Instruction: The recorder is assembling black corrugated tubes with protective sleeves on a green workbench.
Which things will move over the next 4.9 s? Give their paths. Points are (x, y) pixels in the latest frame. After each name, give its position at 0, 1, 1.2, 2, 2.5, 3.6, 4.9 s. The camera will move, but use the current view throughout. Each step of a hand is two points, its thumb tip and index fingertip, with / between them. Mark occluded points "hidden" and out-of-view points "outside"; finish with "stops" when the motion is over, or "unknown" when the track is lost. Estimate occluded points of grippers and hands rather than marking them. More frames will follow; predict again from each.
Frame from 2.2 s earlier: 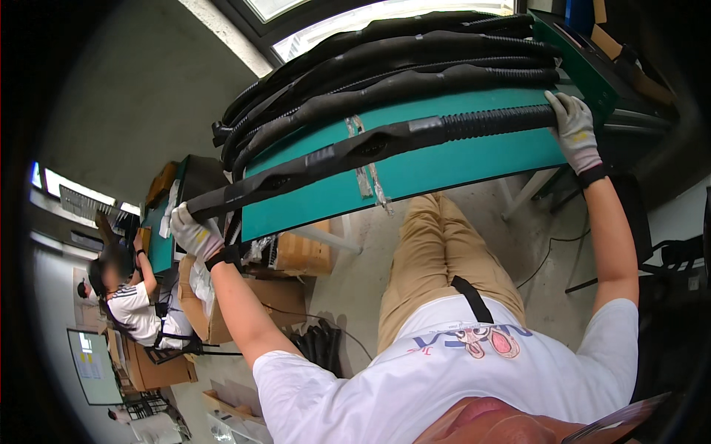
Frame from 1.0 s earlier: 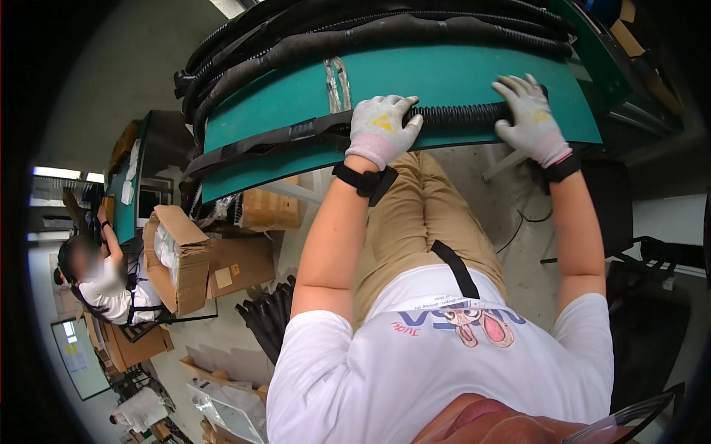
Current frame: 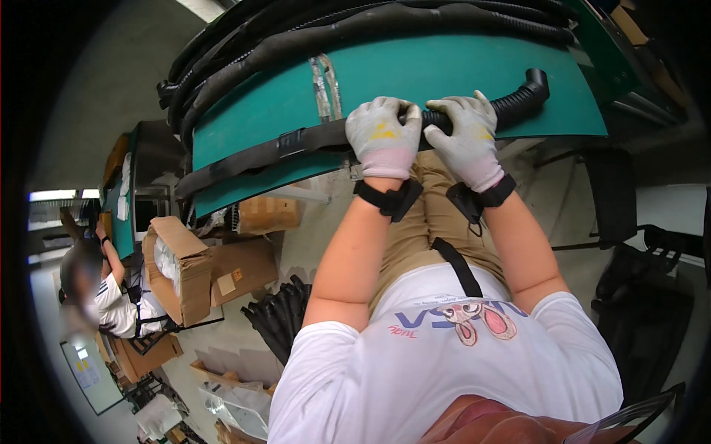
black corrugated tube with protective sleeve and elbow end: (322, 135) (323, 137) (319, 131) (320, 146) (320, 148) (315, 138) (319, 155)
left hand: (412, 107)/(405, 109) (407, 132)/(404, 102) (409, 127)/(405, 97) (421, 137)/(413, 114) (421, 116)/(410, 114) (408, 131)/(390, 107) (387, 96)/(368, 83)
right hand: (429, 128)/(432, 105) (438, 132)/(438, 102) (436, 127)/(439, 96) (433, 123)/(444, 107) (436, 132)/(446, 108) (427, 130)/(429, 103) (430, 127)/(430, 115)

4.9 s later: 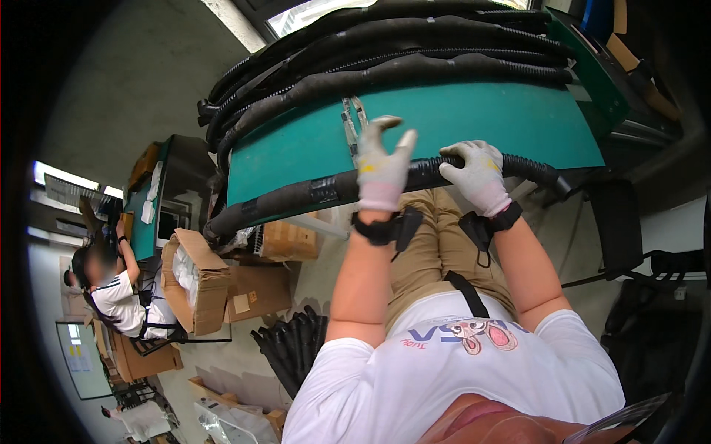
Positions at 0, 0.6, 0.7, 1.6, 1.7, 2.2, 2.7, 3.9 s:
black corrugated tube with protective sleeve and elbow end: (349, 185) (347, 162) (347, 168) (354, 177) (354, 176) (354, 176) (354, 181) (354, 186)
left hand: (410, 137)/(395, 125) (401, 162)/(391, 133) (404, 169)/(393, 141) (411, 165)/(398, 139) (416, 163)/(405, 139) (428, 164)/(418, 141) (430, 151)/(420, 150) (428, 155)/(424, 147)
right hand: (445, 166)/(445, 155) (450, 153)/(448, 123) (449, 157)/(446, 129) (431, 139)/(444, 141) (432, 140)/(443, 142) (444, 165)/(445, 141) (442, 146)/(449, 147) (450, 168)/(466, 143)

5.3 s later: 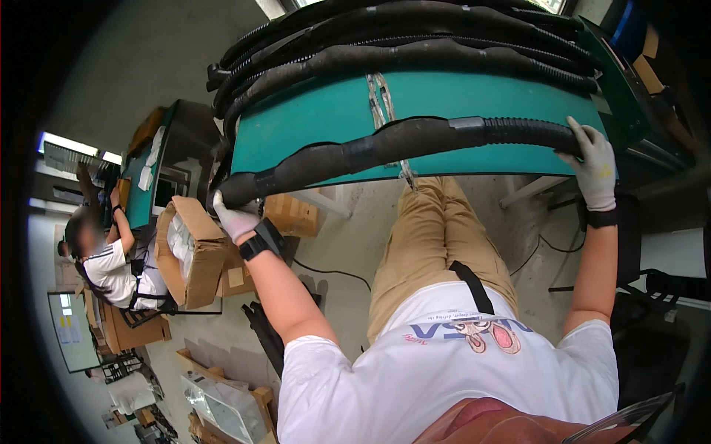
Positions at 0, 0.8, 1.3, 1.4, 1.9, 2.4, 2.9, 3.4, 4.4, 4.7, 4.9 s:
black corrugated tube with protective sleeve and elbow end: (383, 145) (392, 134) (419, 137) (419, 137) (419, 138) (420, 144) (417, 139) (415, 130) (423, 141) stops
left hand: (216, 192)/(225, 181) (210, 148)/(217, 142) (253, 131)/(216, 132) (333, 117)/(304, 86) (520, 151)/(513, 126) (523, 154)/(519, 131) (523, 152)/(518, 129) (521, 146)/(515, 122) (521, 157)/(516, 134) stops
right hand: (565, 154)/(571, 118) (571, 142)/(568, 113) (565, 158)/(566, 128) (563, 158)/(566, 129) (540, 155)/(557, 131) (536, 155)/(540, 134) (532, 136)/(533, 134) (530, 141)/(526, 123) (537, 159)/(538, 138) stops

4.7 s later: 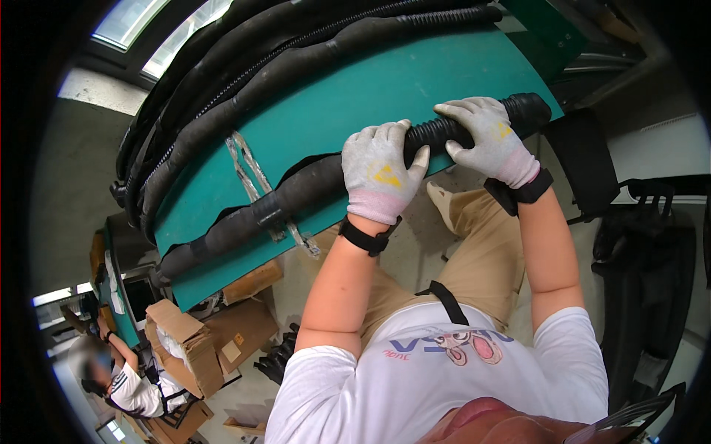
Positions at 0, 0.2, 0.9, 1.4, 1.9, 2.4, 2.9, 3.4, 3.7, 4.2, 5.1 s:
black corrugated tube with protective sleeve and elbow end: (302, 191) (300, 189) (304, 188) (305, 189) (305, 183) (305, 179) (310, 177) (314, 173) stops
right hand: (451, 140)/(442, 108) (452, 139)/(440, 107) (436, 113)/(438, 112) (446, 135)/(440, 115) (440, 119)/(438, 113) (445, 141)/(433, 111) (438, 117)/(439, 110) (433, 109)/(433, 107) (450, 138)/(432, 109) (443, 137)/(427, 118) (439, 130)/(430, 109)

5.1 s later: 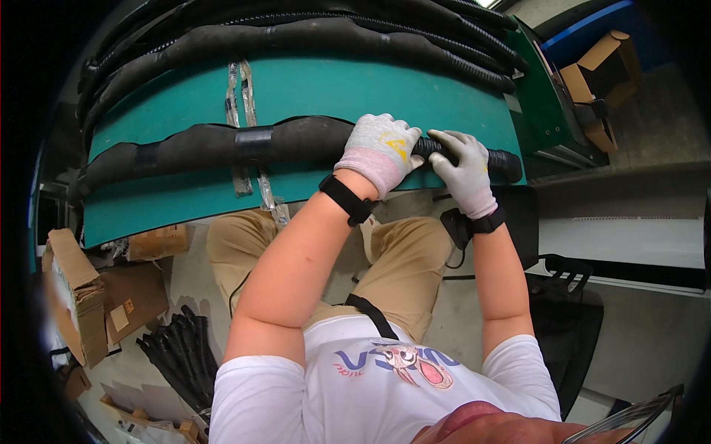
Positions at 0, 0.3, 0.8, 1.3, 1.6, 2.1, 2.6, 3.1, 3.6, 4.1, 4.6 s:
left hand: (418, 160)/(412, 133) (414, 162)/(412, 133) (399, 155)/(414, 120) (397, 157)/(413, 114) (397, 159)/(418, 113) (394, 157)/(413, 105) (397, 156)/(408, 104) (394, 156)/(410, 110) (389, 151)/(412, 106) (392, 153)/(411, 109) (377, 142)/(379, 111)
right hand: (433, 156)/(433, 135) (429, 134)/(424, 134) (423, 140)/(420, 131) (421, 150)/(420, 135) (421, 134)/(416, 140) (413, 127)/(412, 137) (414, 153)/(413, 136) (414, 161)/(414, 134) (410, 132)/(411, 131) (406, 160)/(413, 135) (402, 162)/(412, 133)

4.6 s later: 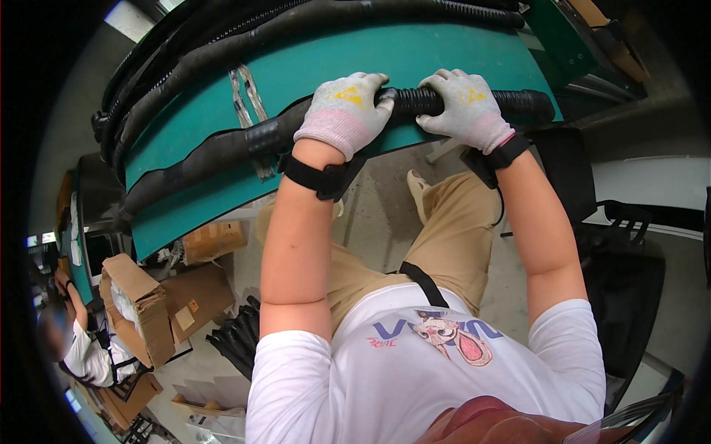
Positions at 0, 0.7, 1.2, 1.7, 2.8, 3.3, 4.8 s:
black corrugated tube with protective sleeve and elbow end: (295, 124) (294, 121) (294, 131) (297, 140) (305, 142) (303, 137) (287, 149)
left hand: (387, 102)/(382, 73) (408, 96)/(395, 90) (401, 95)/(388, 95) (398, 114)/(394, 103) (401, 100)/(396, 91) (421, 106)/(411, 89) (383, 127)/(378, 82)
right hand: (421, 116)/(425, 87) (419, 108)/(422, 86) (419, 118)/(423, 94) (417, 125)/(427, 96) (457, 125)/(474, 94) (451, 120)/(461, 90) (450, 128)/(460, 106)

